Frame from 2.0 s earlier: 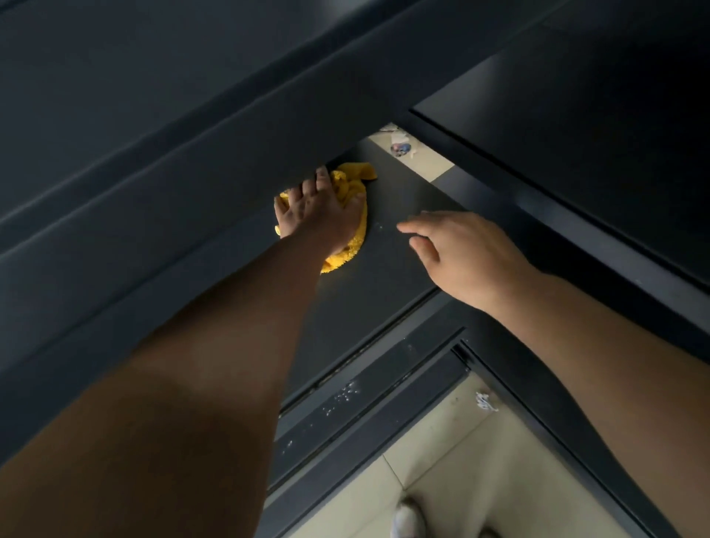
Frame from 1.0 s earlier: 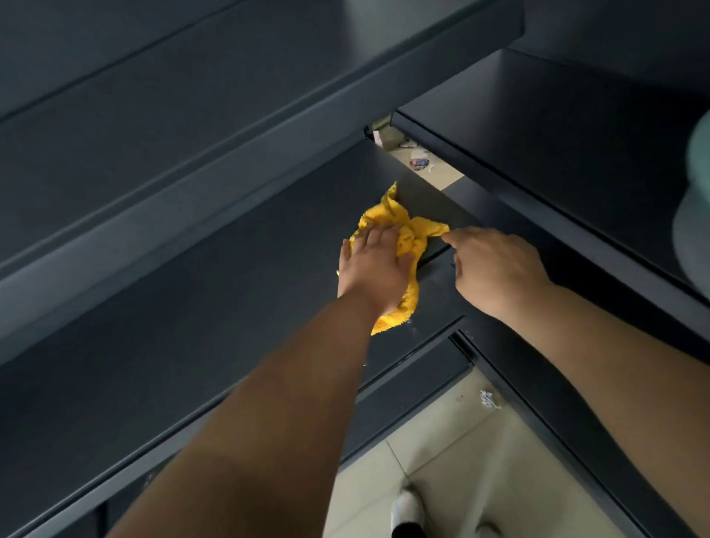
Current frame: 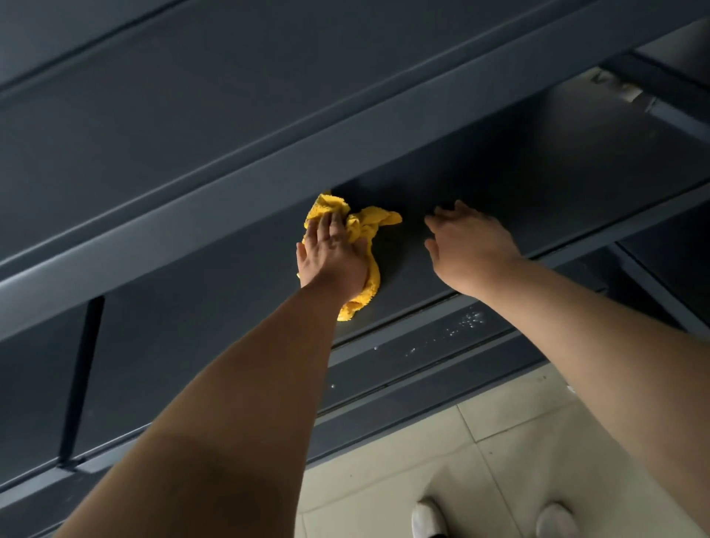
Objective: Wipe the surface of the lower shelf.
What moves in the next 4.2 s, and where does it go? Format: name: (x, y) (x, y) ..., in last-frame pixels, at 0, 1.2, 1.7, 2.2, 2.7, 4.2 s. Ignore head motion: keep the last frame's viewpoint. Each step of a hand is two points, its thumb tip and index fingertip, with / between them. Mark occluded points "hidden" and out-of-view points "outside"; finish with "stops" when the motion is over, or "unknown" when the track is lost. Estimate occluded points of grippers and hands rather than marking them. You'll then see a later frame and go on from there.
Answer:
yellow cleaning cloth: (344, 253) (589, 152) (675, 210) (562, 390) (490, 339) (465, 285)
left hand: (358, 231)/(332, 206) (632, 131)/(595, 104) outside/(701, 159) (581, 356)/(562, 345) (505, 288)/(472, 288) (495, 280)/(481, 256)
right hand: (430, 236)/(430, 215) outside outside (658, 365)/(641, 332) (542, 322)/(536, 300) (565, 296)/(545, 279)

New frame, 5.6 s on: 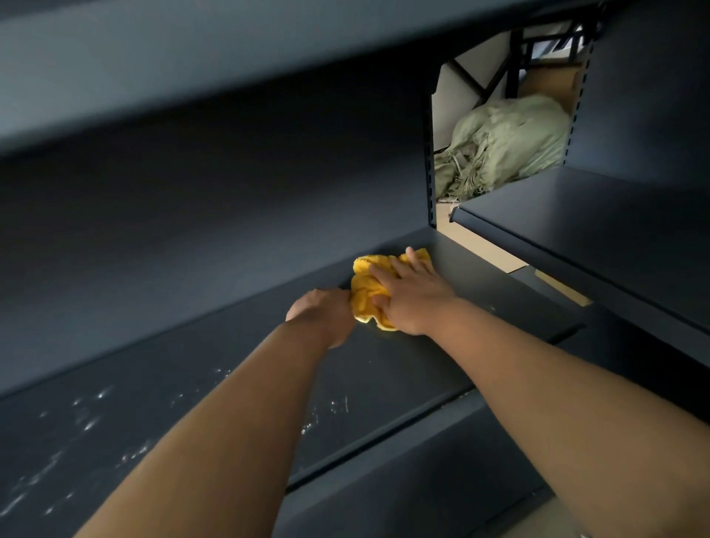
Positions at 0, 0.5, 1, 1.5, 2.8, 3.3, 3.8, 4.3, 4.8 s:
yellow cleaning cloth: (386, 288) (464, 292) (481, 301) (415, 250) (378, 336) (362, 336) (359, 371) (292, 369) (199, 375)
left hand: (338, 310)/(347, 309) (344, 316)/(344, 300) (391, 300)/(367, 299) (389, 307)/(323, 283) (327, 301)/(319, 322) (355, 315)/(325, 292) (415, 362)/(387, 347) (326, 348)/(320, 323) (238, 350)/(229, 333)
right hand: (371, 291)/(371, 260) (459, 292)/(462, 262) (467, 299)/(469, 265) (414, 255)/(408, 229) (363, 349)/(365, 296) (450, 343)/(431, 313) (458, 332)/(440, 311) (406, 354)/(384, 330) (354, 359)/(336, 339)

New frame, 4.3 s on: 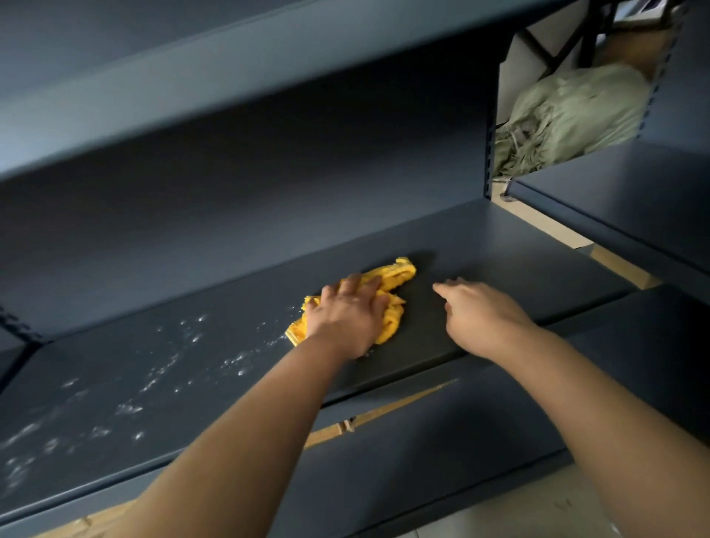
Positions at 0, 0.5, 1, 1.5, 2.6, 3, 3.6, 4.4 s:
yellow cleaning cloth: (355, 310) (277, 309) (329, 344) (255, 318) (148, 355) (191, 374) (84, 450) outside
left hand: (387, 293)/(380, 274) (310, 291)/(300, 278) (373, 336)/(354, 305) (284, 300)/(275, 287) (177, 330)/(159, 327) (232, 345)/(203, 335) (127, 417)/(88, 411) (42, 413)/(3, 400)
right hand: (459, 302)/(438, 283) (410, 304)/(393, 288) (397, 303)/(393, 290) (304, 319)/(302, 304) (286, 330)/(273, 313) (284, 327)/(270, 315) (175, 408)/(189, 368) (72, 426)/(102, 384)

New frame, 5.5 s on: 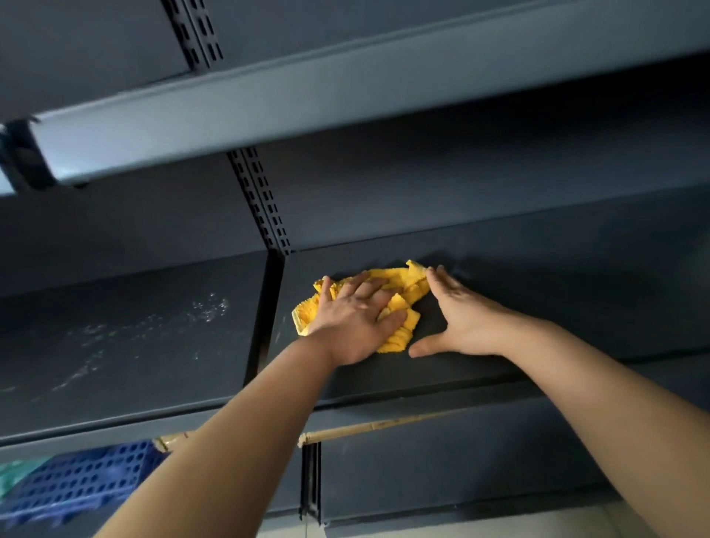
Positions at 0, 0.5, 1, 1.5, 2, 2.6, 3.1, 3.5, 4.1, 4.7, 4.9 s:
yellow cleaning cloth: (364, 308) (305, 306) (346, 276) (336, 328) (301, 310) (213, 344) (208, 342) (192, 317) (166, 338) (170, 329) (194, 304)
left hand: (404, 309)/(398, 283) (340, 288)/(316, 278) (384, 263)/(361, 250) (375, 320)/(352, 294) (333, 289)/(306, 282) (249, 322)/(234, 321) (103, 365)/(103, 349) (98, 327)/(111, 297) (80, 325)/(116, 307) (77, 324)/(107, 301) (29, 344)/(61, 320)
right hand: (404, 353)/(426, 262) (402, 348)/(423, 281) (416, 344)/(425, 269) (415, 345)/(424, 271) (386, 335)/(379, 301) (339, 317)/(356, 316) (123, 376)/(196, 307) (140, 332)/(172, 290) (128, 351)/(160, 305) (128, 338)/(163, 294) (152, 310)/(189, 272)

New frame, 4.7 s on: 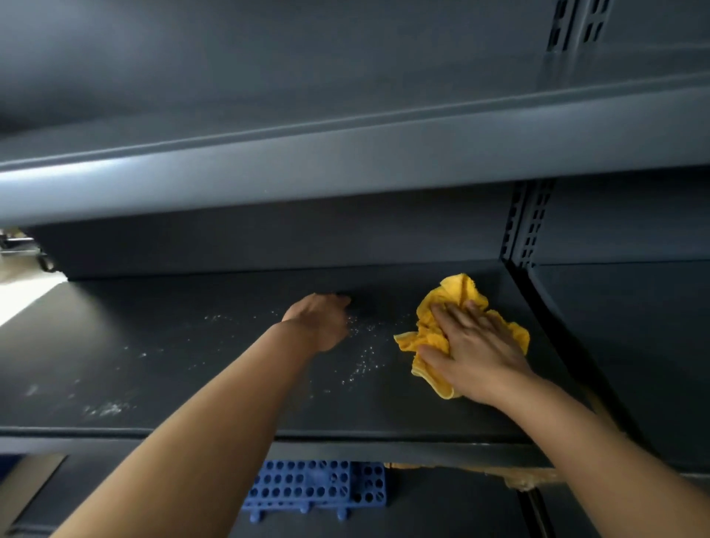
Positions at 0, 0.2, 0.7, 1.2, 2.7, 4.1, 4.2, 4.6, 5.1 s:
yellow cleaning cloth: (459, 335) (459, 308) (345, 310) (421, 339) (221, 345) (156, 354) (139, 365) (157, 380) (93, 380)
left hand: (333, 312)/(347, 291) (288, 325)/(305, 304) (271, 322)/(279, 318) (271, 329)/(285, 317) (262, 328)/(249, 309) (190, 336)/(189, 322) (175, 344)/(171, 330) (197, 357)/(196, 337) (136, 356)/(134, 339)
right hand: (418, 338)/(435, 294) (418, 309)/(441, 272) (308, 325)/(315, 287) (387, 351)/(387, 307) (341, 347)/(332, 328) (268, 374)/(261, 355) (266, 376)/(254, 355) (229, 382)/(228, 355) (202, 380)/(220, 363)

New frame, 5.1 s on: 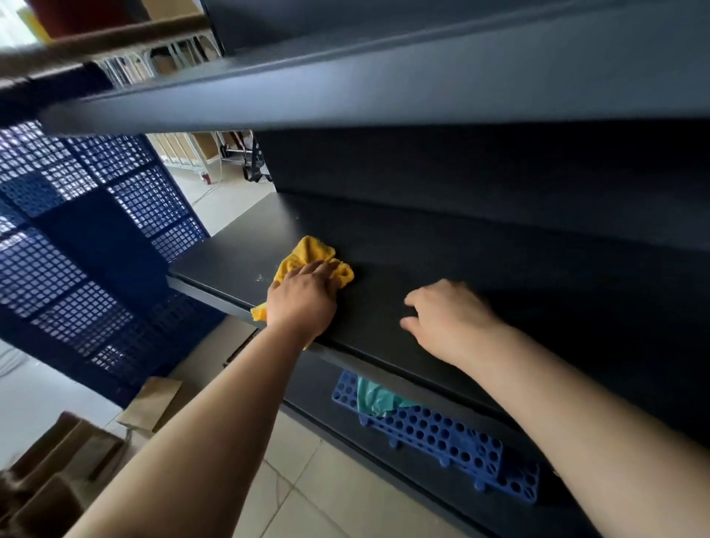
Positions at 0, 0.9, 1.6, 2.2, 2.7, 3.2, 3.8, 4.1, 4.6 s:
yellow cleaning cloth: (304, 284) (298, 278) (271, 263) (315, 227) (281, 212) (213, 251) (325, 256) (423, 254) (498, 262)
left hand: (338, 274)/(335, 257) (333, 268)/(325, 250) (301, 254)/(298, 238) (336, 222)/(335, 204) (300, 206)/(290, 196) (228, 243)/(221, 236) (354, 251)/(345, 232) (455, 251)/(444, 225) (538, 265)/(525, 233)
right hand: (399, 317)/(412, 304) (348, 304)/(345, 276) (339, 286)/(335, 265) (345, 259)/(341, 244) (313, 252)/(312, 236) (321, 255)/(316, 238) (432, 280)/(425, 256) (522, 283)/(515, 254) (607, 294)/(598, 266)

